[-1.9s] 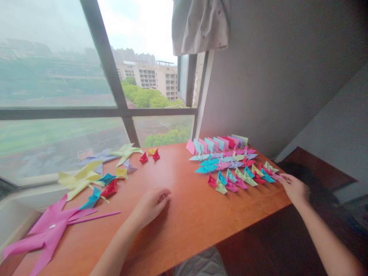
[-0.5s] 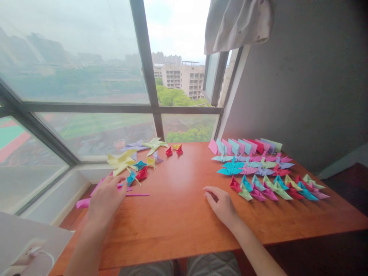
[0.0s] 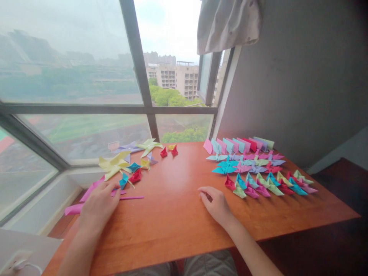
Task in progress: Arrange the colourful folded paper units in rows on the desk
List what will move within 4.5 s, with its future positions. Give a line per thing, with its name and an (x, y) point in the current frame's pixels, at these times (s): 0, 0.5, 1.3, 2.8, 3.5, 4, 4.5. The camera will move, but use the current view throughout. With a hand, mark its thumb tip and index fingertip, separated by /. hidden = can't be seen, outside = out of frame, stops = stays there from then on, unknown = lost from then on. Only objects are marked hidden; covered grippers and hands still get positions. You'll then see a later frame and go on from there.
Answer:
blue paper boat: (124, 181) (123, 182) (164, 188) (220, 206) (242, 203) stops
left hand: (117, 188)/(119, 187) (116, 188)/(115, 185) (157, 194)/(157, 196) (172, 205)/(174, 205) stops
right hand: (203, 194)/(198, 192) (203, 194)/(197, 193) (202, 195)/(197, 193) (230, 214)/(226, 213) (250, 212)/(248, 210) (249, 212)/(248, 207) (249, 213)/(246, 210)

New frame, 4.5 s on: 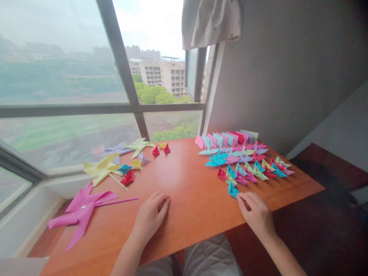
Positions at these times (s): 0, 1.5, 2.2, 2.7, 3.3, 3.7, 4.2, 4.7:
red paper boat: (128, 179) (127, 178) (169, 192) (190, 211) (237, 185) (244, 191) stops
left hand: (169, 201)/(171, 202) (124, 183)/(123, 180) (158, 196)/(163, 195) (179, 212)/(185, 211) stops
right hand: (240, 199)/(237, 197) (202, 203)/(198, 204) (202, 204)/(198, 202) (201, 208)/(197, 209) (249, 194)/(247, 190) (253, 198)/(251, 195) (250, 197)/(248, 194) (250, 196)/(248, 193)

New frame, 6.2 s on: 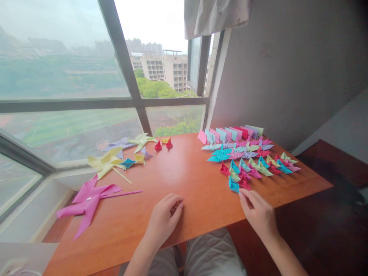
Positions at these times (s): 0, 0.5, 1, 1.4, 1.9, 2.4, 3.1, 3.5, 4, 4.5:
blue paper boat: (128, 163) (128, 163) (128, 163) (136, 160) (202, 209) (201, 210) (201, 218) (247, 189) (257, 183) (256, 182)
left hand: (181, 205)/(185, 205) (143, 172)/(145, 169) (119, 166)/(124, 162) (127, 166)/(129, 162) (187, 210)/(195, 208) (186, 213)/(194, 211) (189, 216)/(197, 216) (181, 210)/(187, 210) (179, 212)/(188, 209) (180, 214)/(189, 211)
right hand: (241, 196)/(238, 192) (207, 196)/(203, 197) (207, 196)/(202, 197) (210, 195)/(205, 195) (253, 197)/(249, 193) (253, 197)/(250, 191) (211, 218)/(205, 218) (257, 198)/(254, 194) (264, 188)/(264, 185) (261, 187)/(262, 183)

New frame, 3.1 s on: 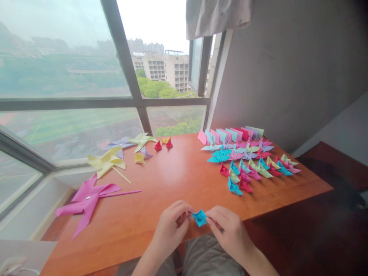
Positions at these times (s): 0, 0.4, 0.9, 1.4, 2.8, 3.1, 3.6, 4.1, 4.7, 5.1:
blue paper boat: (200, 219) (246, 190) (257, 184) stops
yellow paper boat: (139, 158) (139, 158) (139, 158) (139, 158) (174, 174) (190, 195) (197, 190) (272, 183) (266, 181) (266, 182)
left hand: (188, 217)/(195, 216) (179, 210)/(186, 210) (178, 213)/(186, 209) (179, 214)/(187, 211) (166, 179)/(170, 180) (178, 197)/(185, 197) (175, 201)/(180, 193) (176, 201)/(181, 198) stops
right hand: (210, 219)/(203, 219) (256, 199)/(254, 195) (263, 190)/(263, 187) (261, 189)/(261, 185) (202, 192)/(196, 189) (200, 194)/(194, 189) (209, 196)/(203, 196) (282, 192)/(280, 188) (273, 187)/(272, 183) (274, 188)/(273, 184)

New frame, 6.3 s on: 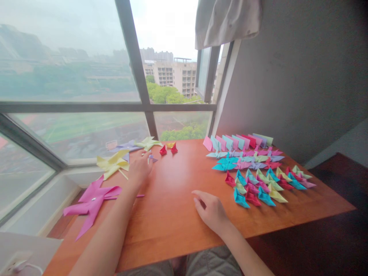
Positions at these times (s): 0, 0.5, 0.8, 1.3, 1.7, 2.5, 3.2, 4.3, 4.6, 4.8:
lavender paper boat: (152, 159) (151, 159) (150, 159) (148, 156) (156, 159) (188, 197) (221, 186) (287, 193) stops
left hand: (150, 159)/(151, 153) (148, 161)/(150, 158) (146, 162)/(149, 161) (154, 163)/(154, 163) (152, 162)/(154, 163) (178, 195)/(184, 196) (177, 201)/(181, 200) stops
right hand: (197, 200)/(191, 194) (198, 201)/(191, 198) (198, 201)/(191, 199) (197, 201)/(191, 200) (197, 201)/(191, 200) (198, 196)/(195, 195) (234, 196)/(231, 193) (296, 199)/(296, 197) (297, 196)/(296, 192) (250, 194)/(246, 190)

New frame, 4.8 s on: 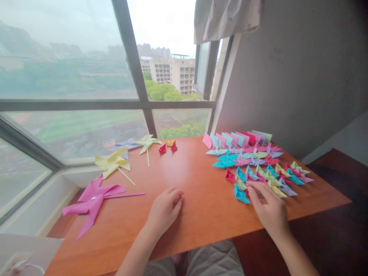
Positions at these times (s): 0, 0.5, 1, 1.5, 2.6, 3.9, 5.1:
red paper boat: (162, 149) (162, 149) (162, 149) (178, 172) (194, 203) (301, 186) (301, 186)
left hand: (179, 200)/(184, 198) (157, 155)/(159, 152) (161, 154)/(163, 155) (168, 177)/(174, 177) (180, 204)/(191, 205) (181, 197)/(184, 197) (179, 198)/(184, 197)
right hand: (251, 190)/(247, 186) (204, 202)/(199, 201) (205, 201)/(200, 201) (205, 202)/(199, 201) (204, 203)/(198, 201) (312, 193)/(311, 191) (238, 185)/(232, 181)

